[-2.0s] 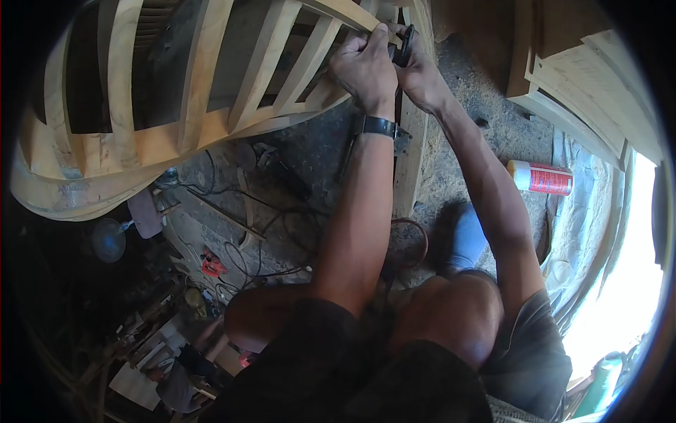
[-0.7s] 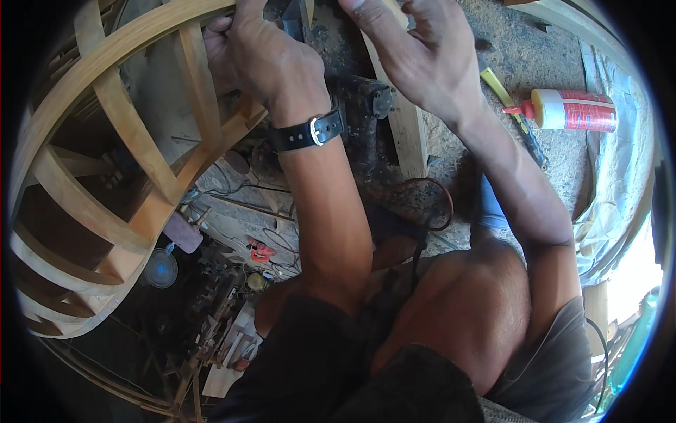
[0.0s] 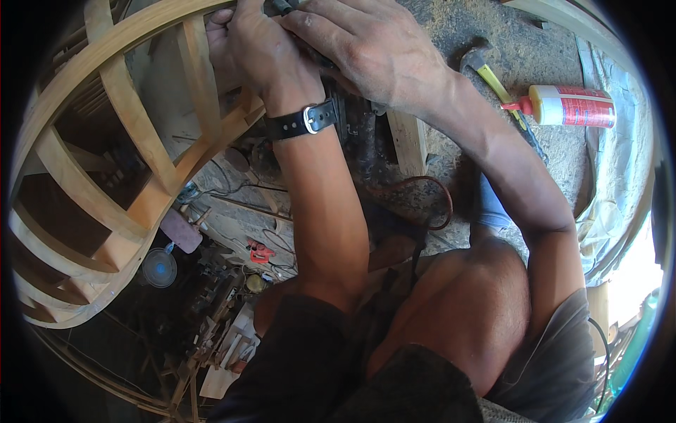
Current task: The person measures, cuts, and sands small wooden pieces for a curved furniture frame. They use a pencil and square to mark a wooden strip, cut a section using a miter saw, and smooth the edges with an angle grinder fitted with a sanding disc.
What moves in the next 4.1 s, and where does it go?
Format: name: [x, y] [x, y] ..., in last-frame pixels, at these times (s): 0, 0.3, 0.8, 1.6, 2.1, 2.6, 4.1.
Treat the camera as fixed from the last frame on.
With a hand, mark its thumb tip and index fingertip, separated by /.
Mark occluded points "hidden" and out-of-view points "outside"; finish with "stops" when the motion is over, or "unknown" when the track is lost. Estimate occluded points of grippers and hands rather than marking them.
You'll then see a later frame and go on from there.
curved wooden strip: [158, 15] [163, 13] [167, 13] [167, 13] [125, 29] [119, 34] [140, 21]
black marking pen: [281, 6] [279, 5] [286, 6] hidden hidden hidden [345, 10]
metal try square: hidden hidden hidden hidden [320, 49] [341, 61] [308, 7]
right hand: [326, 53]/[305, 21] [320, 53]/[304, 23] [320, 59]/[309, 30] [322, 57]/[316, 31] [319, 1]/[335, 14] [352, 1]/outside [338, 13]/[339, 11]

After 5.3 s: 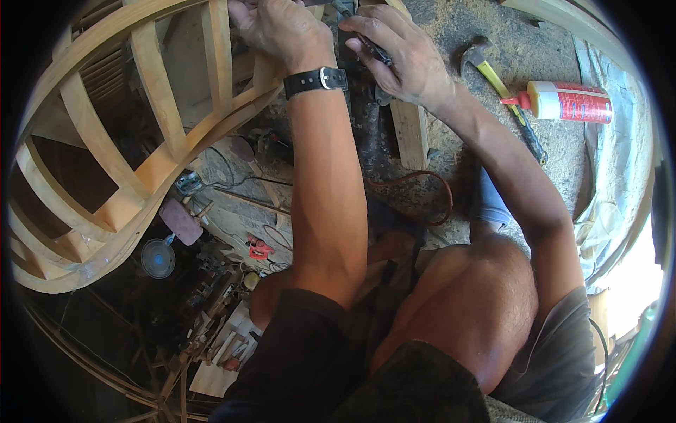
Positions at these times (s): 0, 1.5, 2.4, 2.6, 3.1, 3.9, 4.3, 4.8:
curved wooden strip: [148, 7] [111, 27] [115, 21] [114, 21] [112, 22] outside outside outside
black marking pen: [370, 44] hidden hidden hidden hidden [351, 5] [466, 43] outside
metal try square: [319, 3] hidden hidden hidden hidden [334, 20] [420, 27] [416, 50]
right hand: [357, 46]/[348, 19] [338, 42]/[344, 24] [343, 39]/[350, 23] [341, 41]/[347, 23] [335, 43]/[335, 19] [350, 34]/[345, 8] [450, 68]/[461, 49] [255, 9]/outside

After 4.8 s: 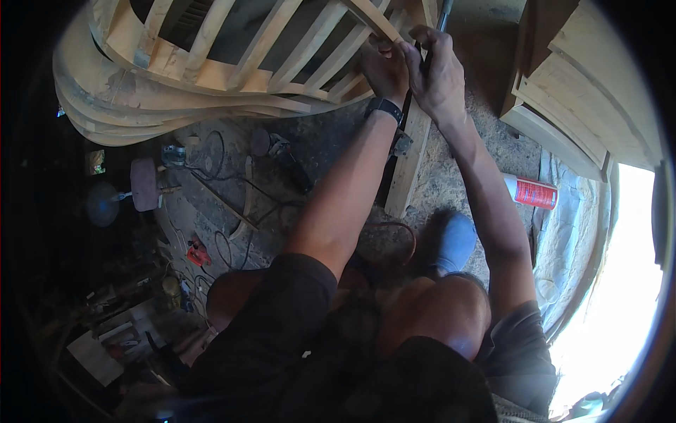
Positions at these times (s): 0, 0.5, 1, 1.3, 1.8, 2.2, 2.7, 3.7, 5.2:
curved wooden strip: [370, 15] outside [183, 234] [213, 306] [263, 316] [300, 332] [303, 326] [301, 329] [299, 331]
black marking pen: [440, 23] [402, 21] [283, 145] [253, 142] [187, 261] [175, 294] [243, 294] [262, 298] [268, 308]
metal try square: [443, 125] [435, 137] [435, 137] [435, 137] hidden hidden hidden hidden hidden
miter saw with blue guard and red handle: hidden hidden [225, 345] [225, 345] [225, 345] [225, 345] [225, 345] [225, 345] [242, 350]
left hand: [395, 38]/[381, 39] [386, 98]/[361, 61] [157, 260]/[158, 242] [207, 336]/[209, 330] [269, 339]/[271, 336] [307, 345]/[308, 341] [312, 339]/[317, 336] [307, 338]/[310, 336] [303, 338]/[305, 336]
right hand: [396, 50]/[414, 34] [364, 61]/[381, 36] [283, 162]/[273, 151] [247, 158]/[262, 155] [176, 233]/[195, 212] [179, 301]/[187, 294] [245, 299]/[242, 293] [266, 308]/[266, 305] [269, 314]/[270, 313]

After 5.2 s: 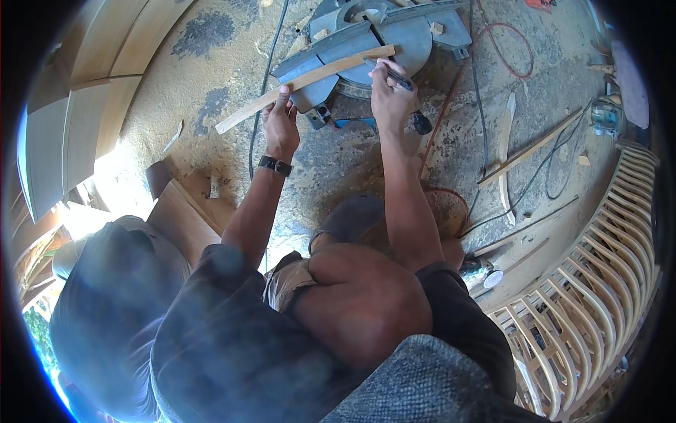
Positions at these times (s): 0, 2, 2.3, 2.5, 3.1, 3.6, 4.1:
curved wooden strip: [303, 80] [319, 75] [326, 80] [327, 81] [324, 74] stops
miter saw with blue guard and red handle: [370, 42] hidden [412, 29] [426, 41] [425, 43] stops
left hand: [284, 87]/[286, 90] [312, 82]/[296, 100] [319, 92]/[306, 110] [317, 93]/[304, 111] [313, 83]/[301, 97] [312, 81]/[299, 101] [309, 82]/[303, 94]

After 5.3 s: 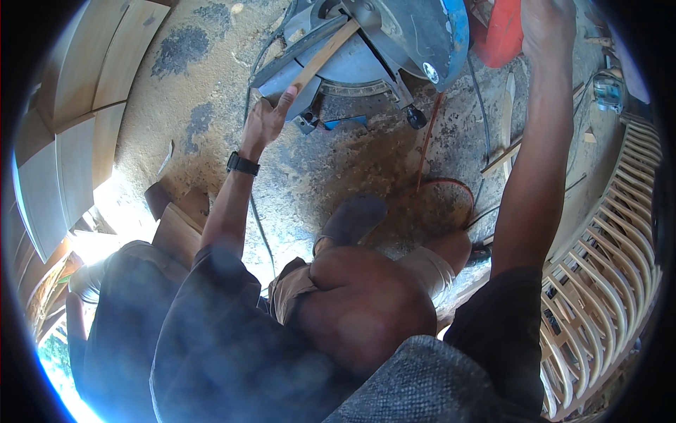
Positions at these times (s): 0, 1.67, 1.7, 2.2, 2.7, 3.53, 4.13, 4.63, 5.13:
black marking pen: hidden hidden hidden [558, 25] [555, 41] [570, 4] hidden hidden hidden
miter saw with blue guard and red handle: [410, 38] [410, 47] [409, 47] [407, 50] [408, 52] [407, 37] [381, 18] [389, 21] [399, 26]
left hand: [294, 88]/[283, 111] [297, 88]/[285, 107] [296, 89]/[284, 109] [296, 88]/[281, 114] [294, 88]/[283, 103] [300, 87]/[293, 100] [286, 100]/[283, 110] [282, 105]/[278, 112] [292, 82]/[275, 109]
right hand: outside outside outside outside [513, 9]/[496, 11] outside unknown

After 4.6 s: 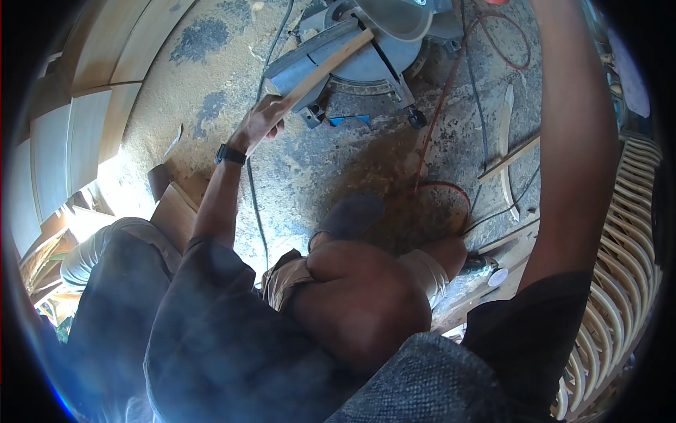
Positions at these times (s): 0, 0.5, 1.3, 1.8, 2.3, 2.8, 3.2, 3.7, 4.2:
curved wooden strip: [308, 84] [315, 68] [308, 61] [304, 59] [300, 60] [301, 61] [280, 67] [249, 81] [259, 79]
miter saw with blue guard and red handle: [394, 22] [402, 26] [411, 35] [411, 39] [404, 36] [409, 27] [405, 11] [373, 12] [372, 13]
left hand: [291, 97]/[286, 106] [302, 77]/[283, 103] [282, 74]/[266, 96] [286, 70]/[270, 94] [288, 72]/[273, 89] [279, 87]/[281, 71] [267, 71]/[258, 74] [259, 78]/[242, 91] [264, 70]/[251, 81]

